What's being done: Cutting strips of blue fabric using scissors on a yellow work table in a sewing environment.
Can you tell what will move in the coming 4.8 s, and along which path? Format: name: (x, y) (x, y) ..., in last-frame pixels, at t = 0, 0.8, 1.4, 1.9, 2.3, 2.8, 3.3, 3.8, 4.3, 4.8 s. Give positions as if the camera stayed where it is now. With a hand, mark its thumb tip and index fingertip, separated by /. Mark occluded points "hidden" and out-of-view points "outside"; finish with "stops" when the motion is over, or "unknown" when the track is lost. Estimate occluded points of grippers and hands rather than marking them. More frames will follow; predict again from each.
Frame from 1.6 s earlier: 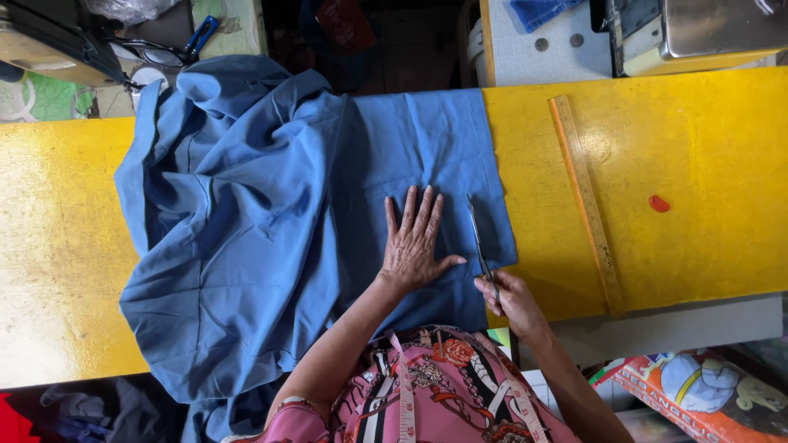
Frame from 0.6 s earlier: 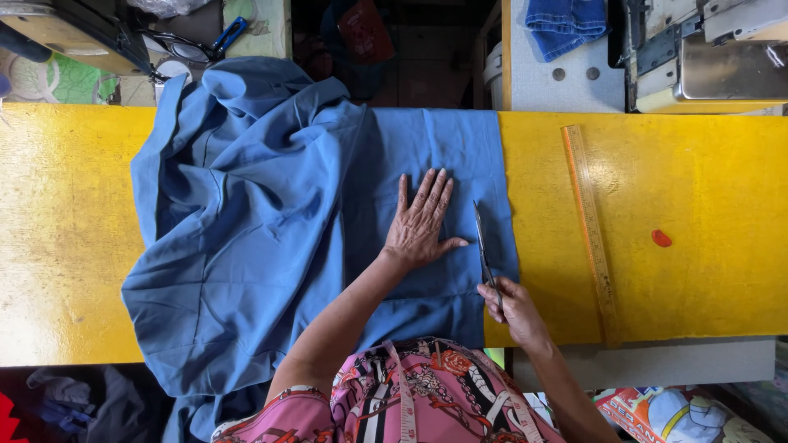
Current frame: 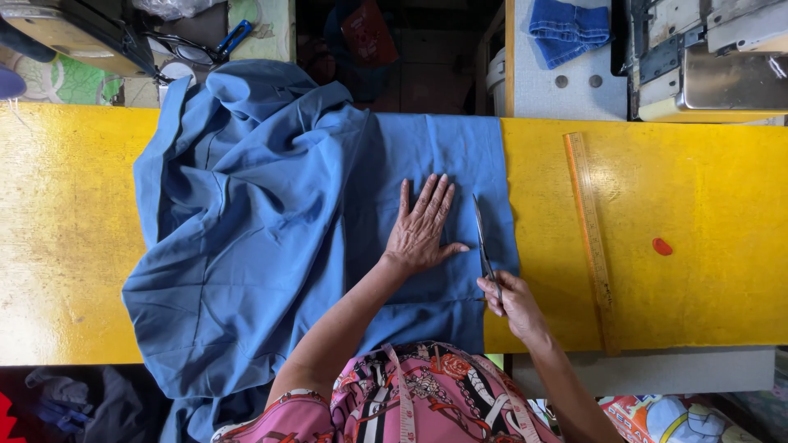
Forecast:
metal tailor's scissors: (485, 258) (485, 245) (485, 236) (482, 223) (482, 222) (480, 214) (478, 199) (476, 190) (486, 214) (570, 247)
right hand: (478, 280)/(484, 286) (479, 265)/(485, 272) (479, 257)/(485, 264) (478, 241)/(482, 254) (476, 242)/(484, 251) (473, 232)/(481, 242) (471, 215)/(479, 231) (470, 205)/(476, 220) (483, 232)/(491, 254) (560, 274)/(574, 267)

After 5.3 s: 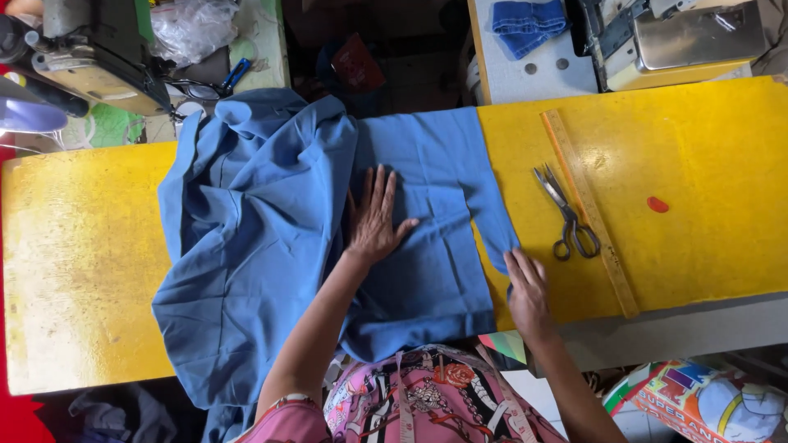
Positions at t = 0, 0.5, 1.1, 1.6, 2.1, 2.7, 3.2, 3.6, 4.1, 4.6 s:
metal tailor's scissors: (568, 217) (568, 217) (571, 218) (548, 268) (506, 317) (490, 294) (485, 289) (482, 277) (481, 274) (480, 266)
left hand: (419, 221)/(393, 174) (432, 309)/(412, 257) (467, 256)/(452, 202) (468, 270)/(452, 202) stops
right hand: (515, 277)/(507, 251) (548, 365)/(534, 341) (570, 252)/(578, 233) (548, 298)/(545, 296) (518, 343)/(530, 363) (493, 314)/(489, 327) (482, 309)/(487, 319) (479, 295)/(482, 311) (476, 293)/(481, 304) (474, 285)/(480, 294)

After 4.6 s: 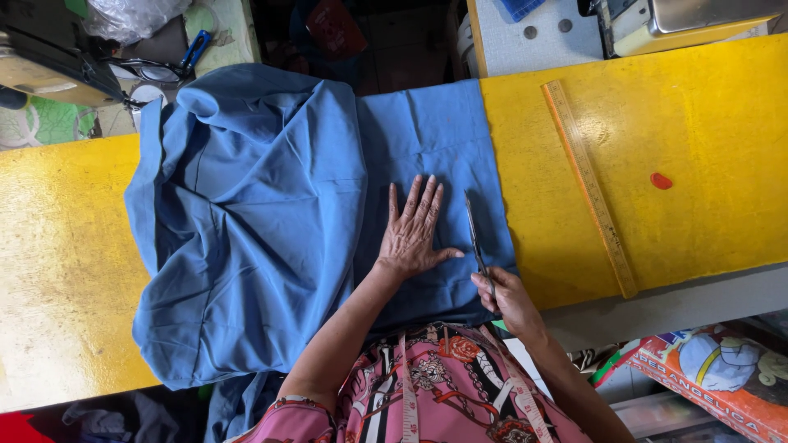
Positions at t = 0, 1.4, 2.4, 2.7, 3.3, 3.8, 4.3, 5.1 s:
metal tailor's scissors: (478, 255) (473, 224) (470, 207) (467, 192) (465, 183) (466, 184) (464, 173) (462, 164)
right hand: (472, 273)/(478, 282) (468, 243)/(474, 256) (465, 225)/(473, 235) (464, 210)/(471, 227) (461, 198)/(468, 215) (459, 201)/(469, 211) (458, 190)/(469, 202) (457, 180)/(465, 193)

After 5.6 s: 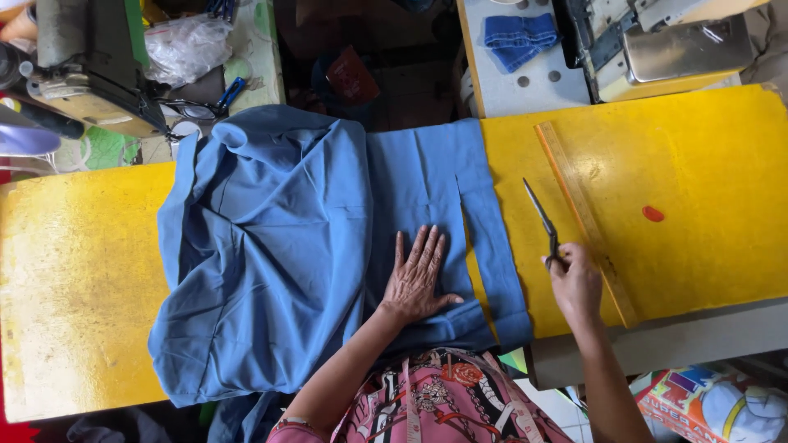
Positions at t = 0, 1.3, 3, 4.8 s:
metal tailor's scissors: (549, 229) (566, 234) stops
large blue fabric garment: (330, 256) (326, 261) (349, 239) (349, 239)
left hand: (465, 307)/(444, 238) (401, 234)/(370, 195) (407, 281)/(374, 238) unknown
right hand: (540, 260)/(554, 257) (453, 260)/(472, 227) unknown

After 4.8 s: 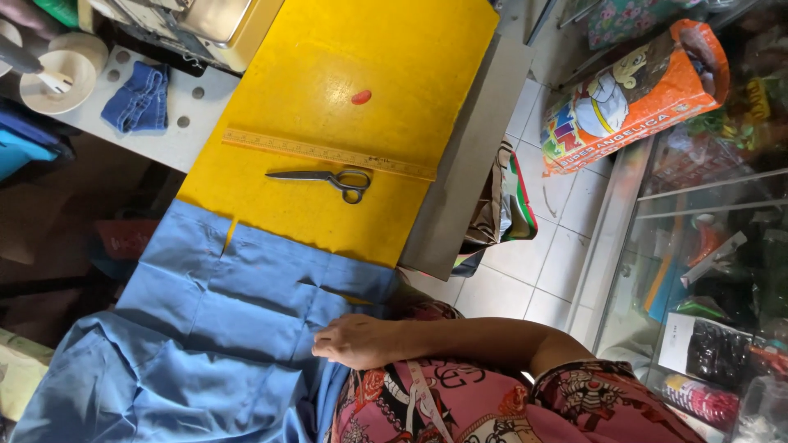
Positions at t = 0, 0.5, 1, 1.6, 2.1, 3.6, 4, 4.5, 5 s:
metal tailor's scissors: (330, 180) (330, 180) (330, 180) (325, 178) (339, 267) (317, 291) (317, 292) (312, 286) (299, 282)
right hand: (330, 358)/(329, 357) (333, 352)/(335, 356) (355, 227)/(339, 218) (356, 195)/(350, 182) (363, 274)/(368, 278) (337, 302)/(355, 306) (335, 304)/(354, 304) (331, 299)/(348, 299) (319, 295)/(338, 295)

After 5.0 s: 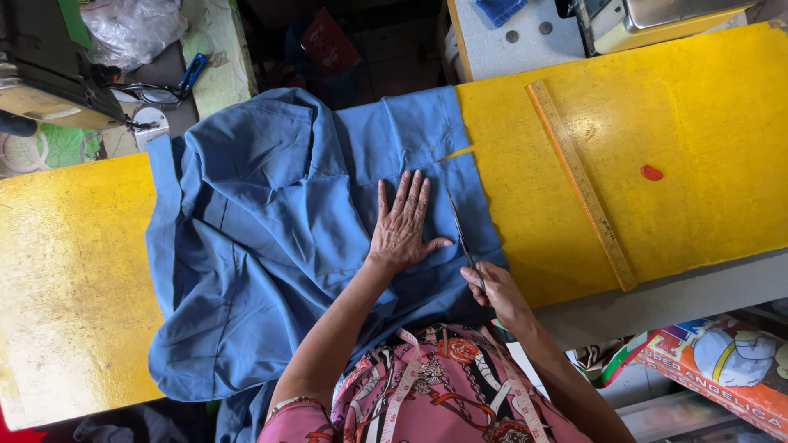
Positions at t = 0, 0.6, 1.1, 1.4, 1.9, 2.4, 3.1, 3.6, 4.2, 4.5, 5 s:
metal tailor's scissors: (464, 246) (460, 237) (455, 225) (456, 227) (453, 219) (450, 211) (447, 201) (448, 206) (446, 188) (446, 191) (521, 216)
right hand: (463, 268)/(472, 283) (458, 259)/(466, 271) (454, 250)/(462, 265) (454, 254)/(461, 262) (450, 242)/(457, 252) (445, 226)/(453, 243) (439, 215)/(448, 233) (439, 224)/(448, 231) (438, 208)/(449, 221) (439, 211)/(449, 222) (513, 253)/(523, 240)

